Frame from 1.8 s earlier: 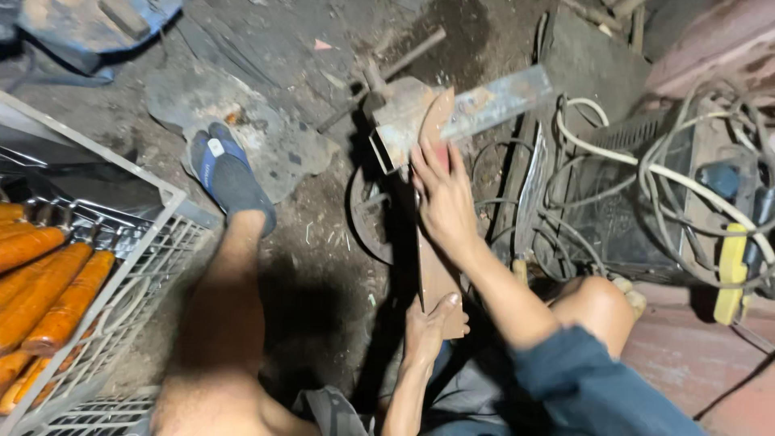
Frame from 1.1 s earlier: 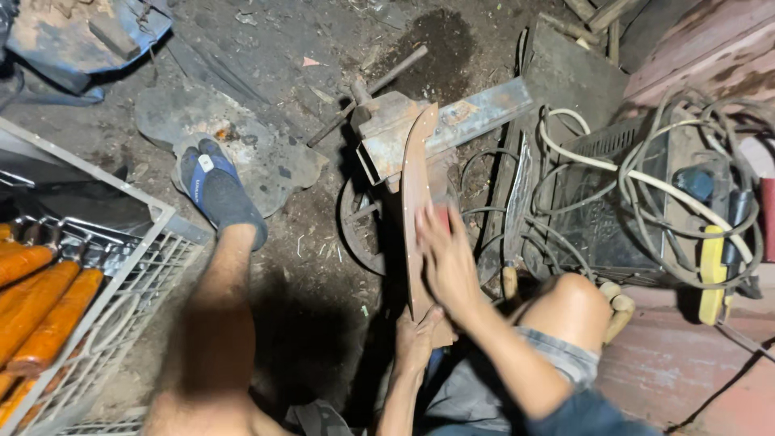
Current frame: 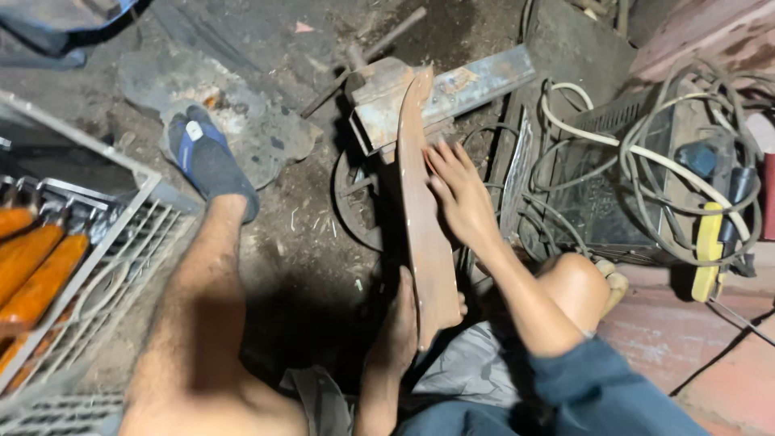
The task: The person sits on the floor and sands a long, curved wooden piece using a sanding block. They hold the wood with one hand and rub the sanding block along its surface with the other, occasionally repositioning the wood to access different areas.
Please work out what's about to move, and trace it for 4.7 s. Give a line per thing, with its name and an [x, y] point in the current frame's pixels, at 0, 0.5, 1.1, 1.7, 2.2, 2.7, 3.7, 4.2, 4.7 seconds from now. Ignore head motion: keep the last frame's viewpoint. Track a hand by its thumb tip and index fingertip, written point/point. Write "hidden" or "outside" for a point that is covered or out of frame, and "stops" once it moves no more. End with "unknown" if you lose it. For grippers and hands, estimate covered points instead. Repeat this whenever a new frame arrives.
long curved wooden sheath: [423, 218] [409, 219] [404, 223] [359, 232] [316, 231] [323, 230] [326, 232] [328, 229] [331, 242]
red and white sanding block: [438, 157] [428, 176] [422, 199] [395, 256] [342, 246] [376, 187] [378, 181] [372, 190] [381, 174]
left hand: [404, 275]/[447, 277] [392, 268]/[444, 275] [379, 261]/[425, 266] [318, 331]/[303, 267] [227, 280]/[248, 270] [228, 284]/[248, 264] [234, 285]/[250, 275] [246, 292]/[268, 275] [238, 300]/[269, 264]
right hand: [430, 169]/[427, 139] [410, 213]/[408, 180] [410, 228]/[405, 195] [384, 299]/[384, 258] [359, 269]/[326, 254] [382, 213]/[360, 198] [389, 204]/[364, 181] [380, 208]/[354, 195] [396, 194]/[378, 172]

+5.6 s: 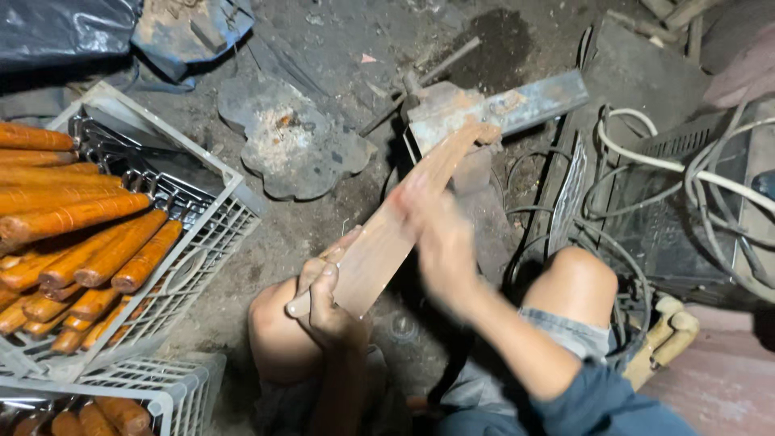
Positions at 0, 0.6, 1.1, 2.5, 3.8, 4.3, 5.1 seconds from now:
long curved wooden sheath: [390, 230] [395, 218] [406, 230] [414, 212] [405, 223] [398, 220] [397, 221]
red and white sanding block: [408, 197] [390, 213] [433, 178] [407, 249] [467, 191] [436, 215] [432, 217]
left hand: [332, 271]/[349, 257] [334, 265]/[351, 233] [343, 277]/[353, 250] [329, 262]/[352, 233] [327, 263]/[342, 247] stops
right hand: [420, 212]/[407, 190] [404, 223]/[385, 205] [431, 211]/[412, 193] [429, 243]/[407, 219] [477, 204]/[494, 192] [441, 257]/[425, 225] [449, 249]/[421, 220]

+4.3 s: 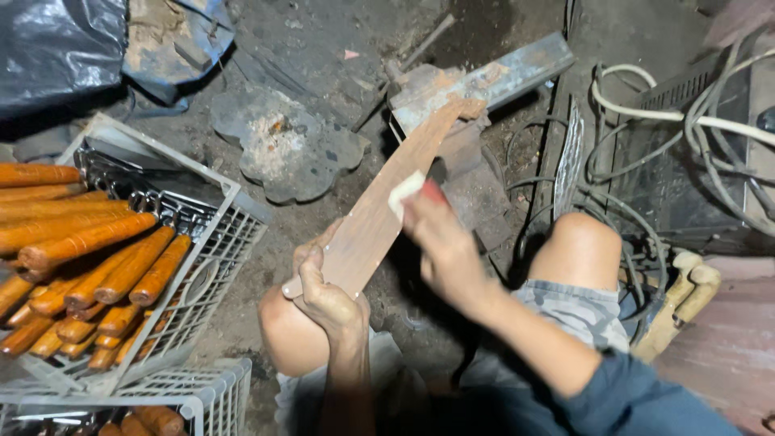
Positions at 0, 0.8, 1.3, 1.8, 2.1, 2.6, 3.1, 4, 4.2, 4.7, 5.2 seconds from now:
red and white sanding block: [418, 196] [417, 199] [434, 168] [425, 172] [406, 208] [446, 140] [434, 168] [452, 165] [473, 119] [441, 161] [459, 110]
left hand: [316, 253]/[329, 238] [317, 253]/[329, 235] [320, 252]/[339, 227] [320, 258]/[333, 238] [322, 256]/[341, 230] [326, 256]/[343, 239] [314, 251]/[342, 228] [313, 248]/[339, 229] [318, 253]/[342, 234] [323, 250]/[341, 228] [328, 265]/[335, 251]
right hand: [429, 237]/[407, 207] [438, 228]/[405, 203] [444, 202]/[414, 177] [437, 222]/[411, 197] [421, 237]/[396, 224] [458, 196]/[429, 163] [458, 174]/[426, 154] [460, 168]/[435, 142] [468, 159]/[448, 125] [449, 171]/[427, 153] [454, 153]/[432, 128]

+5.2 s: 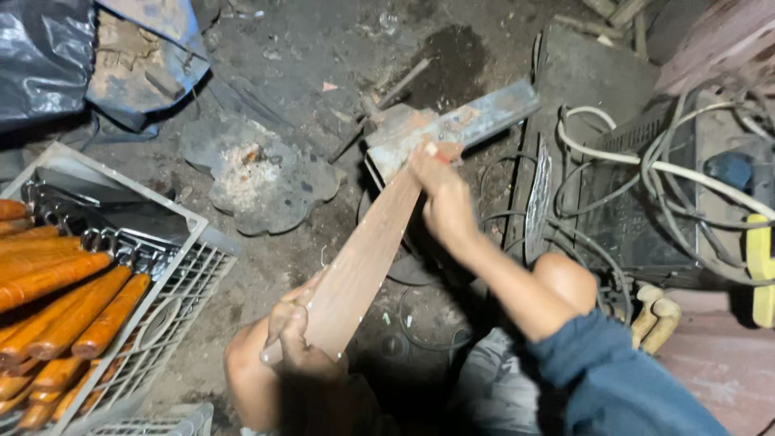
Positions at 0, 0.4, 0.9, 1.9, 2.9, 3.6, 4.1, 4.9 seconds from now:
long curved wooden sheath: [367, 252] [362, 260] [369, 262] [367, 257] [365, 238] [344, 217] [452, 189] [413, 221]
red and white sanding block: [434, 155] [407, 199] [424, 170] [429, 180] hidden [427, 205] [425, 227] [424, 256]
left hand: [297, 322]/[306, 306] [301, 310]/[306, 290] [299, 321]/[317, 290] [286, 320]/[302, 308] [282, 281]/[302, 270] [216, 111]/[266, 160] [446, 296]/[426, 269] [388, 291]/[406, 309]
right hand: [429, 195]/[408, 172] [427, 226]/[394, 194] [430, 218]/[402, 187] [431, 225]/[402, 195] [415, 232]/[387, 203] [438, 253]/[415, 203] [428, 218]/[449, 198] [418, 286]/[407, 258]

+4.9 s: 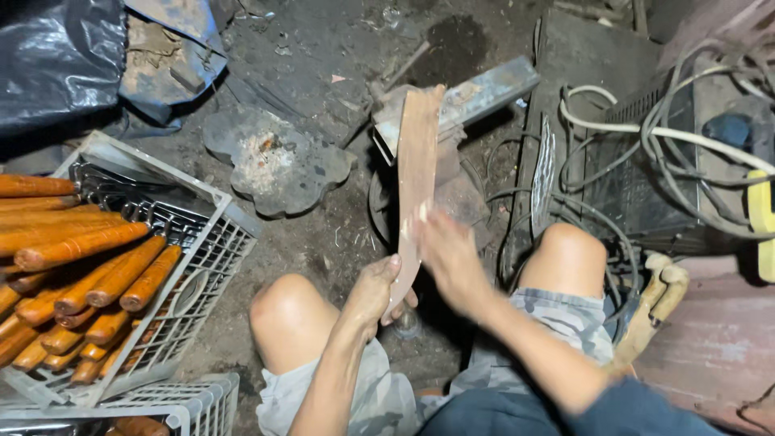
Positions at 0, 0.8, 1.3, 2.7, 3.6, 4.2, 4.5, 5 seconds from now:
long curved wooden sheath: [417, 188] [415, 186] [418, 186] [411, 189] [428, 177] [426, 174] [425, 169] [426, 167]
red and white sanding block: [427, 218] [418, 180] [444, 233] [437, 231] [444, 186] [425, 230] [428, 212] [432, 186]
left hand: [396, 255]/[414, 272] [393, 258]/[412, 277] [395, 255]/[412, 273] [389, 257]/[408, 272] [397, 261]/[409, 249] [390, 245]/[404, 255] [392, 245]/[407, 255] [396, 253]/[411, 258]
right hand: [423, 247]/[412, 221] [416, 213]/[409, 187] [444, 271]/[418, 226] [442, 276]/[414, 236] [444, 234]/[417, 200] [426, 241]/[408, 220] [440, 242]/[409, 215] [444, 232]/[416, 204]

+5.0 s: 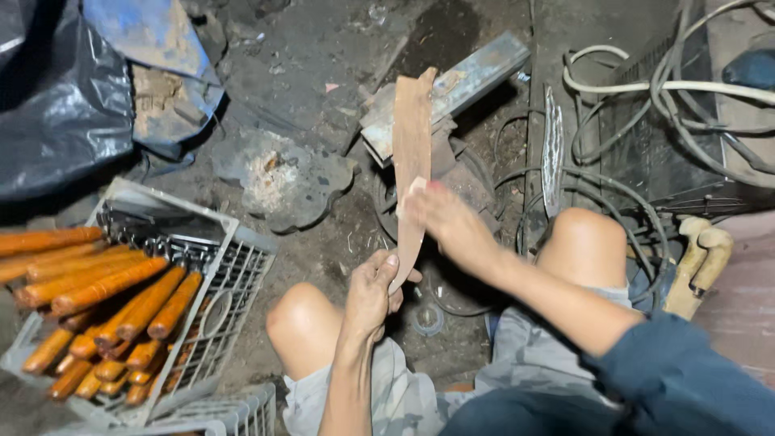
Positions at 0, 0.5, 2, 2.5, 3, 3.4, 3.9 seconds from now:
long curved wooden sheath: [412, 172] [410, 175] [412, 184] [363, 147] [323, 137] [306, 155] [304, 150]
red and white sanding block: [421, 190] [426, 200] [438, 191] [433, 244] [406, 248] [407, 248] [404, 267]
left hand: [393, 260]/[409, 264] [393, 259]/[408, 258] [400, 227]/[425, 239] [367, 160]/[381, 160] [324, 172]/[362, 163] [310, 181]/[341, 168] [312, 176]/[339, 162]
right hand: [440, 234]/[406, 210] [434, 241]/[408, 215] [452, 222]/[422, 187] [439, 272]/[417, 237] [427, 285]/[393, 253] [422, 283]/[388, 246] [413, 285]/[381, 256]

